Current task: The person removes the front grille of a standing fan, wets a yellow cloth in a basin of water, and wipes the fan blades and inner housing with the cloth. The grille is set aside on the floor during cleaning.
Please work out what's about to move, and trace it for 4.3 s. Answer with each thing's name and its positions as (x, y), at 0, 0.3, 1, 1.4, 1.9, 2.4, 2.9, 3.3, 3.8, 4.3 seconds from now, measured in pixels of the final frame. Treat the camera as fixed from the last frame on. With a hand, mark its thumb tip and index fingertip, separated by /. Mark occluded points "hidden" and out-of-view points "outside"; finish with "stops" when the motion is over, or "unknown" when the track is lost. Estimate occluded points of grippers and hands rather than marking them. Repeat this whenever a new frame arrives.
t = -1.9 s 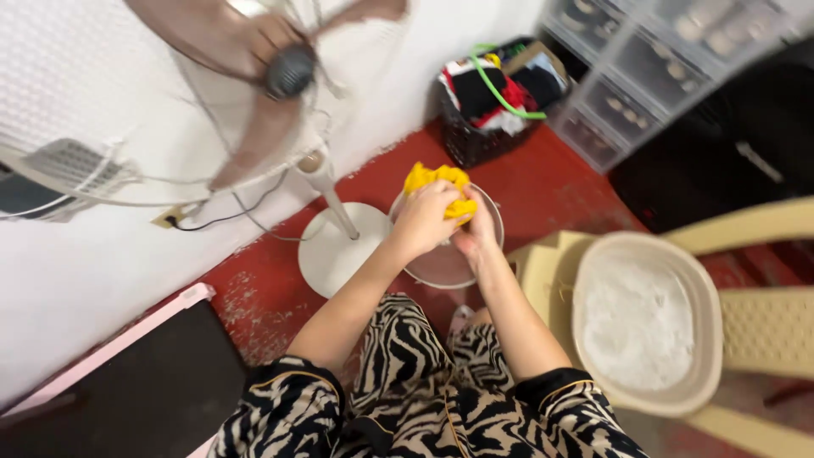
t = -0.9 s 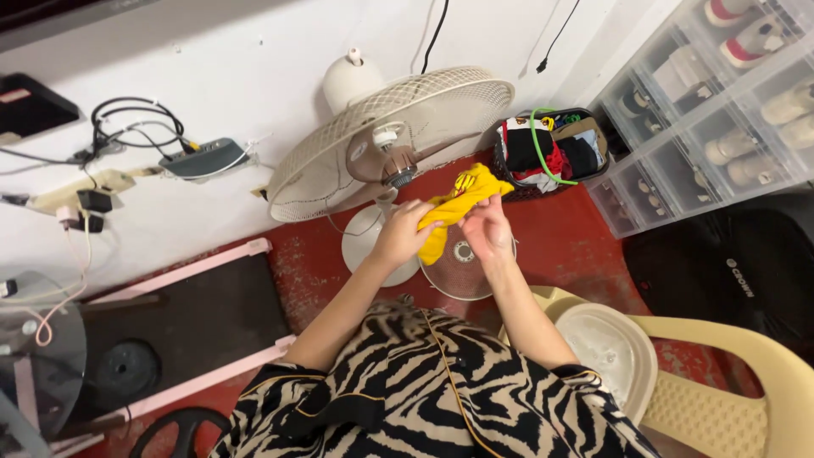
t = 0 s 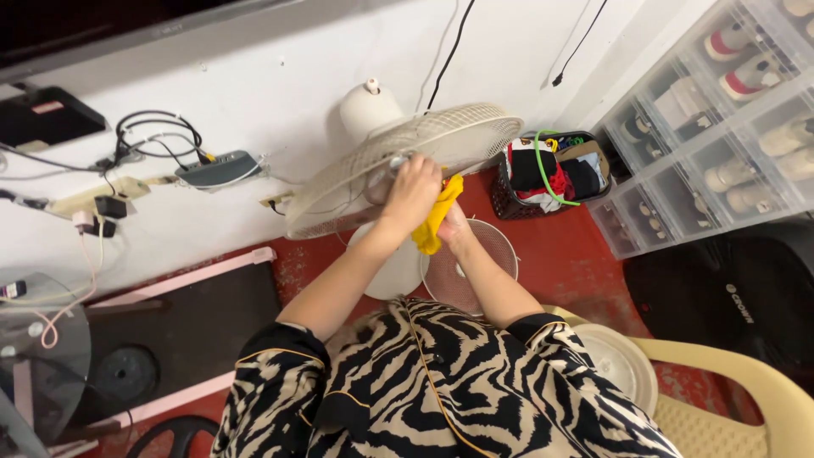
yellow cloth: (438, 214) (440, 190) (458, 169) (465, 165) (475, 161) (493, 166) (503, 183) (484, 205) (437, 182) (445, 201)
white standing fan: (394, 163) (402, 155) (412, 147) (409, 147) (410, 150) (410, 158) stops
left hand: (432, 183)/(433, 172) (436, 180)/(436, 172) (442, 171)/(442, 156) (439, 174)/(437, 161) (440, 177)/(438, 164) (441, 182)/(437, 173) (443, 181)/(438, 168) (435, 198)/(414, 165) (432, 202)/(422, 177) (435, 202)/(428, 180)
right hand: (440, 181)/(421, 180) (440, 169)/(428, 162) (471, 143)/(459, 135) (486, 137)/(473, 130) (503, 134)/(491, 123) (529, 136)/(517, 124) (527, 172)/(524, 157) (530, 177)/(508, 152) (440, 191)/(439, 177) (459, 180)/(457, 171)

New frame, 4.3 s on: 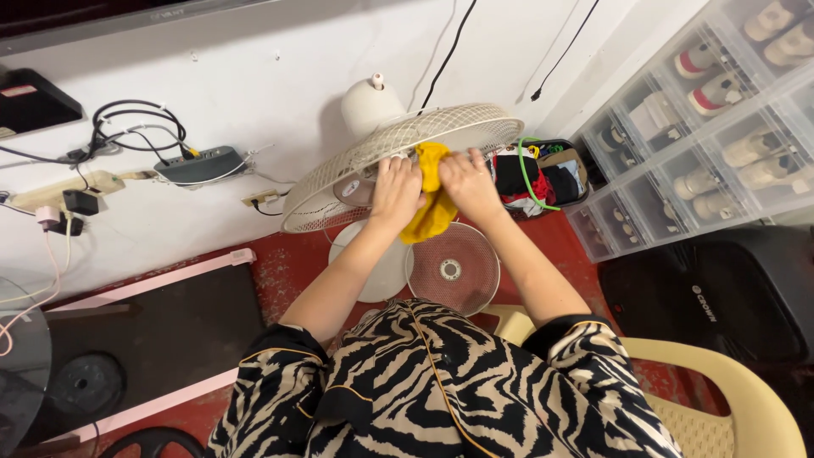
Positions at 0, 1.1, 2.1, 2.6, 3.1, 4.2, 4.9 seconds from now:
yellow cloth: (431, 197) (469, 179) (422, 188) (424, 193) (425, 195) (442, 182) (458, 178)
white standing fan: (397, 153) (385, 164) (385, 156) stops
left hand: (421, 198)/(415, 176) (410, 203)/(399, 177) (408, 200)/(397, 168) (408, 201)/(396, 167) (409, 201)/(397, 166) (412, 200)/(404, 166) (412, 200)/(405, 167)
right hand: (446, 176)/(444, 167) (490, 161)/(495, 149) (409, 178)/(407, 169) (419, 177)/(417, 164) (418, 182)/(410, 162) (467, 133)/(460, 128) (504, 133)/(488, 125)

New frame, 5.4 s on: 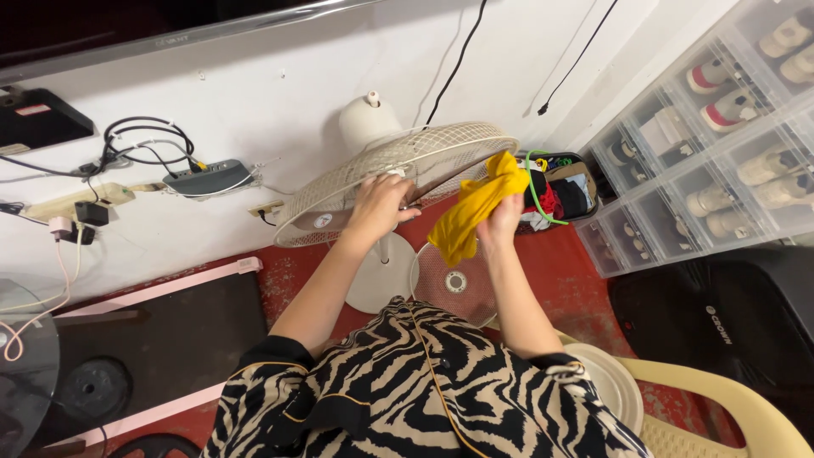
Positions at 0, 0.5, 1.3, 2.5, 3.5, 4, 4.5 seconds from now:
yellow cloth: (476, 206) (434, 223) (475, 209) (487, 220) (437, 214) (459, 201) (475, 198)
left hand: (417, 215)/(407, 193) (415, 198)/(413, 188) (424, 221)/(417, 188) (421, 227)/(410, 192) (418, 222)/(411, 193) stops
right hand: (512, 179)/(499, 167) (430, 221)/(429, 206) (484, 185)/(481, 181) (519, 197)/(526, 186) (432, 190)/(428, 184) (479, 160)/(482, 149) (507, 156)/(493, 150)

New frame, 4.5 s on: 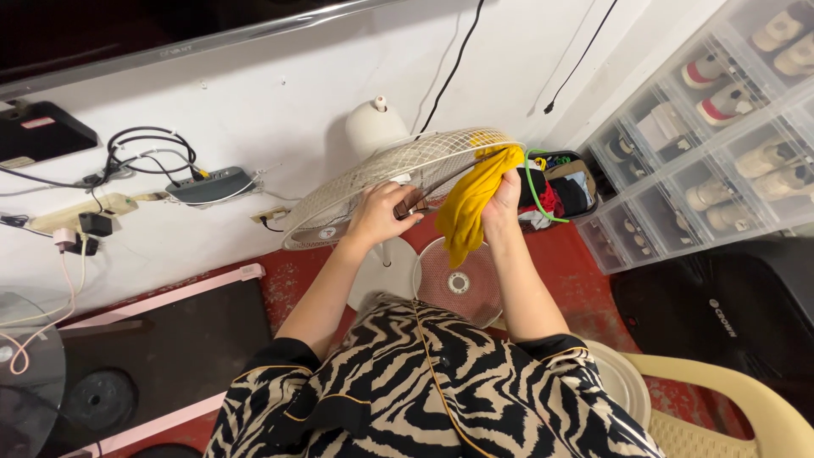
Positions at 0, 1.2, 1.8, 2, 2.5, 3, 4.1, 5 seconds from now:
yellow cloth: (474, 193) (497, 212) (483, 232) (451, 240) (433, 195) (448, 211) (511, 178) (448, 206)
white standing fan: (399, 176) (394, 173) (384, 173) (390, 172) (406, 169) (425, 171) (429, 169) (436, 174)
left hand: (419, 216)/(412, 188) (419, 213)/(410, 178) (398, 211)/(382, 178) (404, 214)/(379, 174) (415, 209)/(411, 172) (438, 213)/(426, 174) (445, 211)/(432, 174) (431, 218)/(425, 201)
right hand: (505, 151)/(491, 145) (529, 193)/(514, 174) (503, 213)/(491, 198) (451, 219)/(453, 196) (425, 188)/(440, 181) (460, 166)/(464, 162) (547, 131)/(540, 128) (447, 218)/(448, 200)

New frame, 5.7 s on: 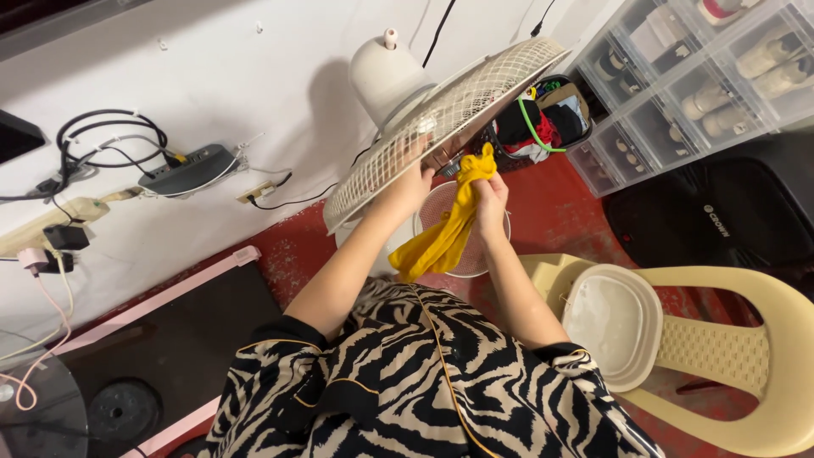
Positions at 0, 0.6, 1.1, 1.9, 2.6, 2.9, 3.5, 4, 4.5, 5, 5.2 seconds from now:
yellow cloth: (453, 219) (455, 201) (454, 199) (460, 209) (443, 195) (399, 200) (370, 191) (385, 195) (398, 194) (396, 204) (396, 203)
white standing fan: (432, 130) (432, 130) (430, 129) (421, 142) (391, 141) (391, 141) (391, 141) (394, 135) (404, 134) stops
left hand: (433, 171)/(424, 132) (438, 163)/(435, 145) (435, 169)/(431, 150) (427, 204)/(446, 183) (420, 195)/(411, 190) (380, 195)/(390, 187) (362, 182)/(360, 167) (380, 168)/(376, 160) (392, 166)/(394, 158) stops
right hand: (477, 176)/(471, 164) (460, 175)/(466, 159) (459, 172)/(464, 157) (465, 205)/(471, 171) (449, 189)/(450, 176) (408, 215)/(407, 208) (409, 175)/(442, 147) (388, 172)/(422, 141) (411, 157)/(434, 136) (418, 155)/(431, 144) (419, 153)/(432, 144)

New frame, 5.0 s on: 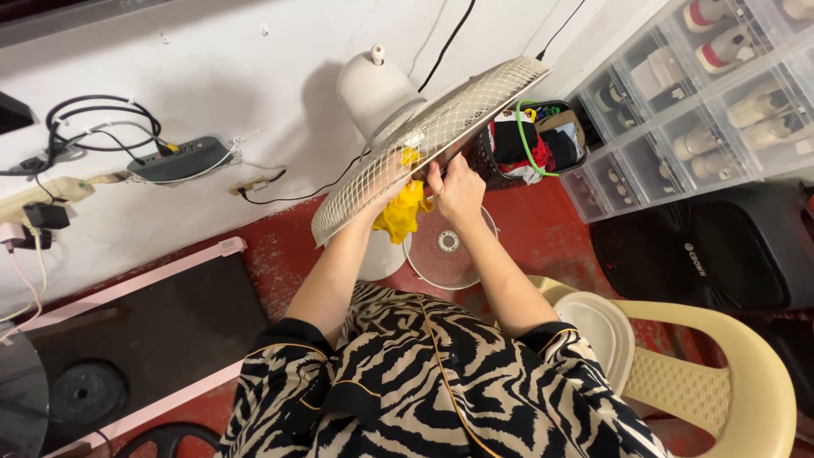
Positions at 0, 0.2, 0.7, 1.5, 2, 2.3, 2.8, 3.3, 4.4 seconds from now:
yellow cloth: (402, 207) (402, 206) (407, 208) (413, 207) (414, 203) (418, 204) (418, 203) (427, 179) (429, 208)
white standing fan: (418, 142) (421, 140) (429, 141) (431, 144) (435, 139) (437, 141) (440, 138) (435, 134) (402, 143)
left hand: (406, 168)/(408, 164) (408, 169)/(408, 164) (413, 179)/(412, 175) (422, 167)/(423, 156) (426, 161)/(423, 153) (416, 160)/(414, 147) (425, 161)/(421, 140) (422, 171)/(421, 150) (415, 166)/(436, 155)
right hand: (430, 161)/(444, 152) (432, 159)/(445, 152) (442, 159)/(453, 154) (447, 154)/(455, 147) (447, 154)/(458, 151) (450, 155)/(461, 151) (452, 153)/(460, 152) (453, 149)/(461, 141) (455, 221)/(435, 197)

